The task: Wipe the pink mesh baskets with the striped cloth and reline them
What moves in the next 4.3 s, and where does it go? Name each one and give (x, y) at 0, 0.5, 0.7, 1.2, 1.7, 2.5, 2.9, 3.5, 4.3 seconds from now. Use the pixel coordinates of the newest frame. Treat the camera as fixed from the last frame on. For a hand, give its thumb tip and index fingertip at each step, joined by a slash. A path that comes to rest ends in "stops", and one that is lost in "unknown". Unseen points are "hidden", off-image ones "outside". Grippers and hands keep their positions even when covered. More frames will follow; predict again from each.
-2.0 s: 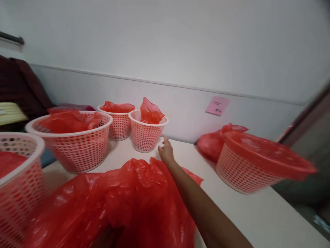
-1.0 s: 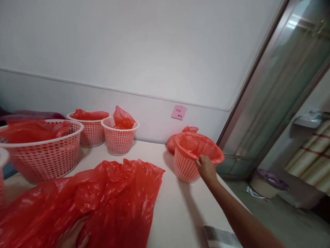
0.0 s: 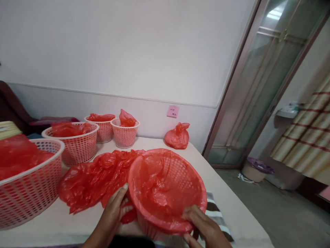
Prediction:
pink mesh basket: (164, 200) (165, 199) (165, 200) (168, 202) (171, 202) (174, 204) stops
red plastic liner bag: (166, 188) (168, 186) (168, 187) (171, 190) (174, 189) (180, 193) (178, 192) (182, 192) (167, 179)
right hand: (188, 230)/(182, 222) (204, 191)/(201, 187) (203, 195)/(201, 195) (197, 205)/(198, 204) (202, 202)/(202, 205) (217, 190)/(218, 195) (220, 192)/(219, 191) (216, 190)/(220, 199) (162, 229)/(162, 222)

